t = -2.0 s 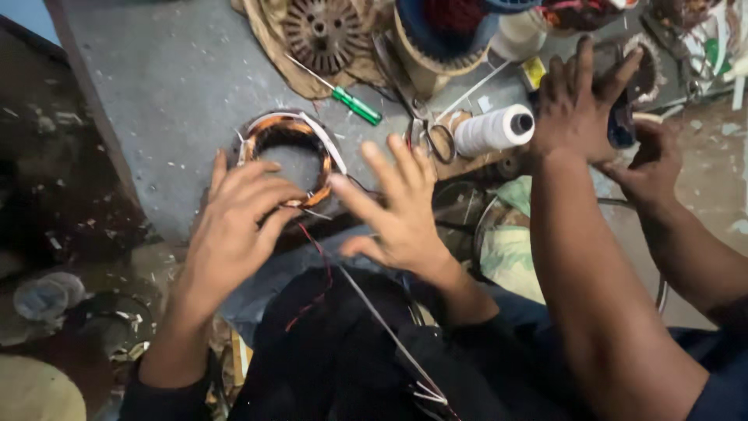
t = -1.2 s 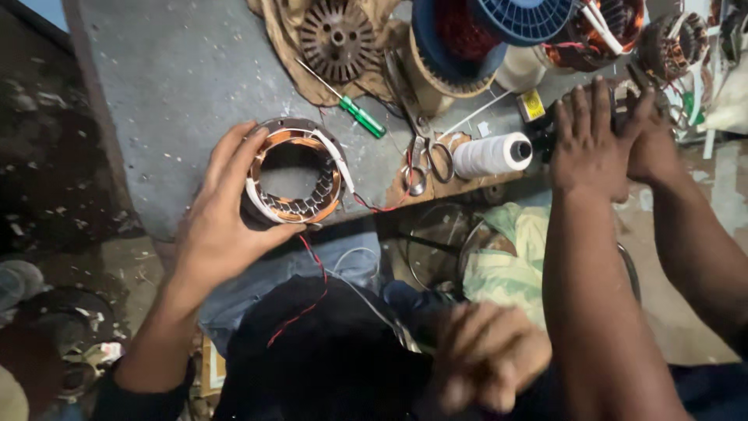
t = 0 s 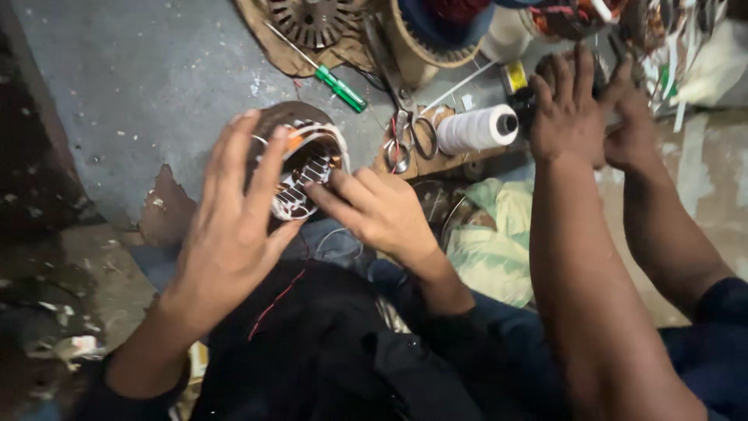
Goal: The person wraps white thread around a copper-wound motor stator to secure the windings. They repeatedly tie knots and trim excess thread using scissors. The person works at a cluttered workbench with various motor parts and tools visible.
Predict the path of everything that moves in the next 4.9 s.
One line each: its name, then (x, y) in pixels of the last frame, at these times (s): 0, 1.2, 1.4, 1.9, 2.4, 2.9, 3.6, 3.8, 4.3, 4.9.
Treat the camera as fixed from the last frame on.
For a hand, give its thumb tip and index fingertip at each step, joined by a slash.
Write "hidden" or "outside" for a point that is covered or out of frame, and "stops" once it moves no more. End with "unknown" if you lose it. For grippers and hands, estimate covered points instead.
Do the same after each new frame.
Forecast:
copper-wound motor stator: (298, 161) (264, 131) (263, 129) (256, 140) (255, 139) (252, 140) (233, 143) (244, 146) (257, 131) (260, 134)
length of white thread: (337, 237) (327, 257) (333, 225) (316, 214) (310, 272) (325, 263) (366, 301) (369, 313) (333, 263) (327, 261)
left hand: (300, 223)/(281, 129) (275, 187)/(282, 171) (278, 184)/(287, 167) (270, 196)/(277, 178) (258, 197)/(272, 180) (286, 192)/(278, 187) (245, 193)/(250, 179) (261, 191)/(260, 184) (278, 185)/(276, 176) (287, 187)/(197, 83)
right hand: (344, 205)/(321, 182) (486, 359)/(474, 355) (389, 264)/(376, 236) (343, 263)/(341, 215) (301, 223)/(296, 211) (332, 200)/(320, 215) (283, 232)/(278, 236) (275, 251)/(277, 247) (335, 223)/(350, 190) (495, 363)/(472, 365)

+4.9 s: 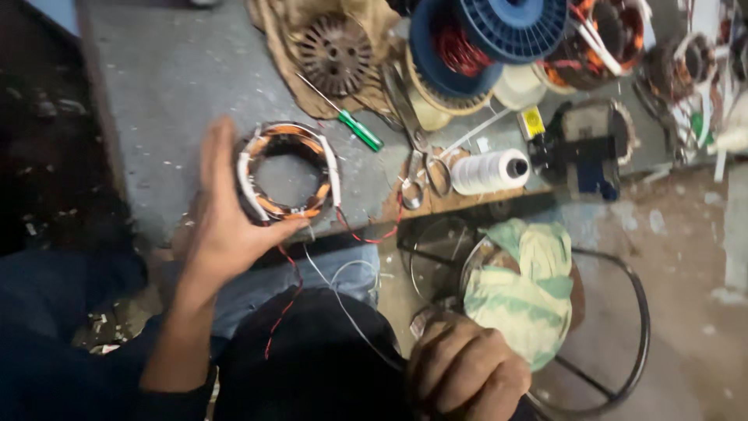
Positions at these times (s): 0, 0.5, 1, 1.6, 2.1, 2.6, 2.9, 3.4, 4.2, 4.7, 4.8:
copper-wound motor stator: (286, 173) (318, 198) (321, 196) (325, 196) (324, 196) (301, 186) (287, 178) (290, 172) (291, 167) (299, 169) (301, 169)
length of white thread: (337, 295) (343, 265) (346, 261) (346, 263) (345, 261) (338, 232) (335, 251) (358, 254) (342, 252) (371, 251) (365, 258)
left hand: (307, 221)/(236, 129) (329, 240)/(295, 176) (336, 232)/(319, 187) (336, 232)/(320, 186) (335, 233)/(321, 185) (313, 231)/(260, 140) (306, 222)/(246, 124) (301, 216)/(296, 198) (306, 216)/(309, 204) (306, 229)/(315, 211) (305, 231)/(315, 214)
right hand: (496, 416)/(473, 416) (412, 233)/(415, 223) (398, 224)/(380, 208) (386, 212)/(368, 210) (376, 205)/(354, 208) (350, 256)/(325, 245) (340, 307)/(335, 294) (403, 379)/(382, 369) (453, 317)/(452, 302) (372, 298)/(370, 270) (364, 302)/(360, 280)

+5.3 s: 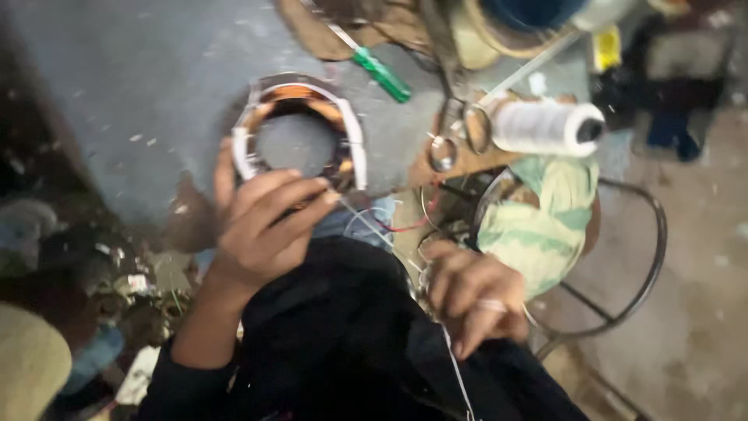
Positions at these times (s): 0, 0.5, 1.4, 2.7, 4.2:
copper-wound motor stator: (299, 138) (291, 141) (288, 143) (275, 137) (356, 175)
length of white thread: (386, 240) (370, 258) (368, 264) (387, 196) (368, 234)
left hand: (311, 205)/(330, 198) (309, 205)/(326, 200) (319, 202)/(307, 182) (285, 184)/(287, 170) (348, 203)/(352, 170)
right hand: (505, 348)/(462, 351) (368, 254)/(370, 221) (373, 224)/(351, 210) (459, 218)/(453, 232) (454, 214)/(454, 208)

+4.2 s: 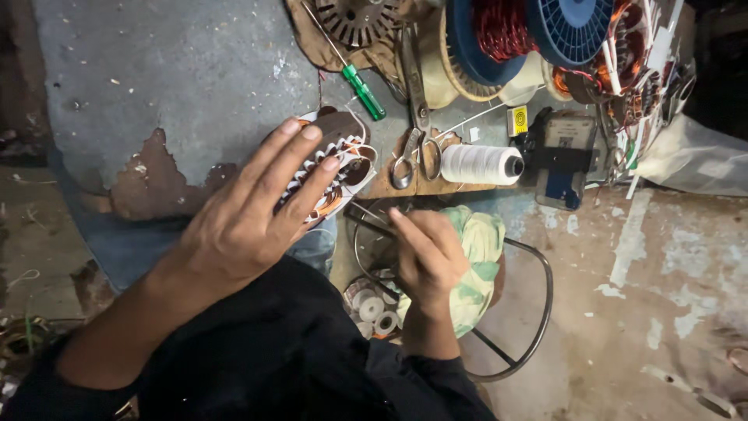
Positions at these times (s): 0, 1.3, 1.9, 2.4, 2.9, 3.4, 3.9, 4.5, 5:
copper-wound motor stator: (331, 164) (295, 125) (290, 122) (298, 126) (294, 123) (278, 126) (287, 120) (287, 122) (205, 109)
length of white thread: (321, 234) (335, 243) (338, 212) (336, 203) (341, 204) (338, 186) (347, 173) (349, 176) (352, 177)
left hand: (315, 193)/(332, 154) (285, 183)/(266, 62) (277, 180)/(250, 51) (285, 184)/(298, 119) (285, 184)/(308, 154) (272, 184)/(290, 158) (281, 182)/(304, 160) (275, 180)/(301, 159) (202, 157)/(218, 128)
right hand: (401, 225)/(404, 215) (329, 211)/(311, 199) (343, 232)/(341, 227) (351, 229)/(342, 220) (360, 231)/(344, 206) (357, 212)/(366, 194) (376, 191)/(370, 177) (375, 195)/(378, 183) (373, 221)/(385, 209)

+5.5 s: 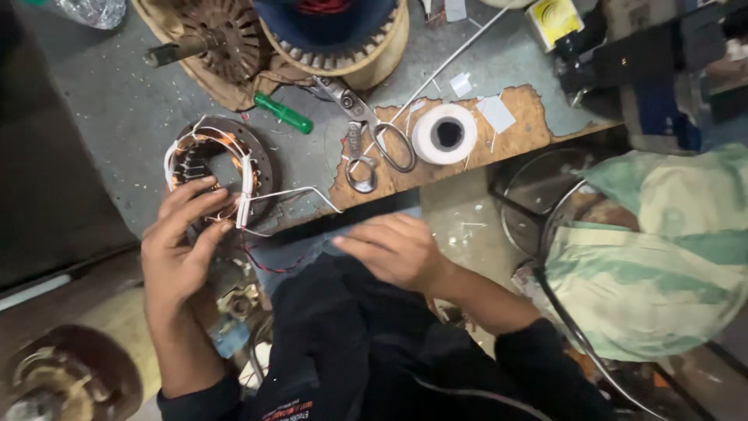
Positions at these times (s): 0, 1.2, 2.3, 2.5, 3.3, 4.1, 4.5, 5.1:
copper-wound motor stator: (217, 173) (239, 158) (238, 164) (238, 164) (240, 161) stops
length of white thread: (306, 191) (248, 286) (348, 230) (331, 224) (301, 275) (292, 291) (294, 281) (293, 304)
left hand: (230, 223)/(221, 193) (261, 211)/(254, 182) (261, 220)/(253, 186) (260, 213)/(262, 184) (248, 217)/(273, 196) (264, 203)/(257, 187) (265, 206)/(257, 193) (270, 204)/(256, 194)
right hand: (356, 243)/(340, 234) outside (381, 260)/(377, 227) (360, 281)/(357, 226) (300, 189)/(310, 215) (279, 210)/(295, 227) (303, 220)/(316, 234) (383, 161)/(371, 116)

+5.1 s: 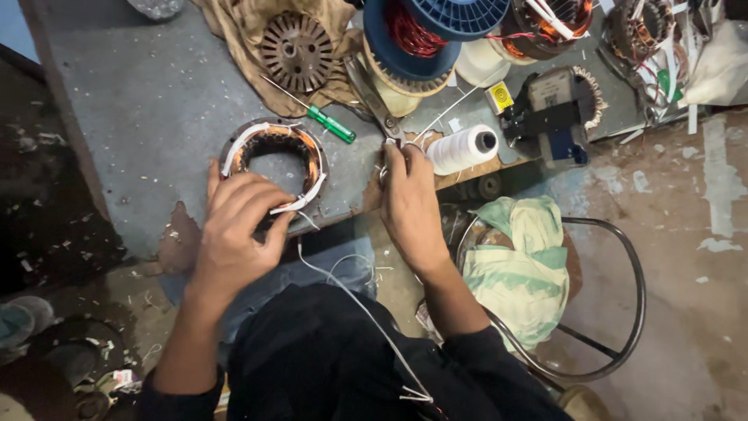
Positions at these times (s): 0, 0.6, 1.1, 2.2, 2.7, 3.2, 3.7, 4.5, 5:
copper-wound motor stator: (275, 166) (269, 168) (262, 174) (264, 174) (270, 169) (272, 169) (280, 166) (320, 173) (301, 168)
metal scissors: (390, 126) (392, 146) (362, 245) (392, 214) (378, 134) stops
length of white thread: (345, 290) (345, 290) (345, 290) (345, 290) (345, 290) (345, 290) (326, 260) (337, 258) (370, 182)
left hand: (290, 212)/(285, 200) (284, 215)/(282, 204) (274, 222)/(273, 210) (277, 221)/(277, 210) (285, 214)/(283, 203) (289, 220)/(283, 201) (311, 210)/(222, 125) (336, 219)/(307, 161) (320, 209)/(260, 134)
right hand: (389, 180)/(391, 144) (398, 196)/(409, 150) (386, 280)/(375, 240) (384, 257)/(405, 205) (334, 216)/(326, 193) (389, 191)/(370, 160) (438, 288)/(444, 282) (405, 194)/(382, 174) (371, 208)/(347, 199)

